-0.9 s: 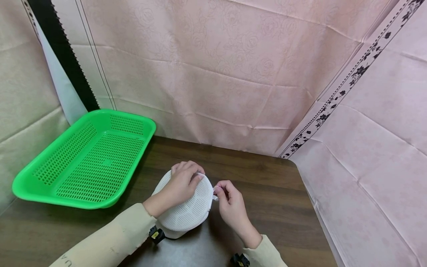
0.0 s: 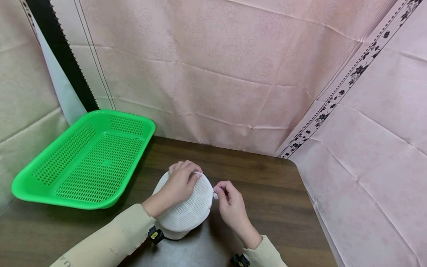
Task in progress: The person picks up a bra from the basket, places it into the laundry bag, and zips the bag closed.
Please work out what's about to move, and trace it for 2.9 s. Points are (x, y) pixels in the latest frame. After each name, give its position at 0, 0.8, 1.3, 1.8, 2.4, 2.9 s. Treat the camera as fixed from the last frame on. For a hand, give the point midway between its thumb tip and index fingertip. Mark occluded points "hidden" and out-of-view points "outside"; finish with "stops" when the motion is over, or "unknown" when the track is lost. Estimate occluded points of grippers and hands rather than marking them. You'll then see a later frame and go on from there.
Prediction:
white mesh laundry bag: (183, 206) (183, 206) (185, 204) (186, 204) (200, 191) hidden
left hand: (199, 175) (195, 173) (186, 171) (175, 174) (185, 168) unknown
right hand: (213, 190) (214, 191) (219, 185) (214, 187) (225, 171) unknown

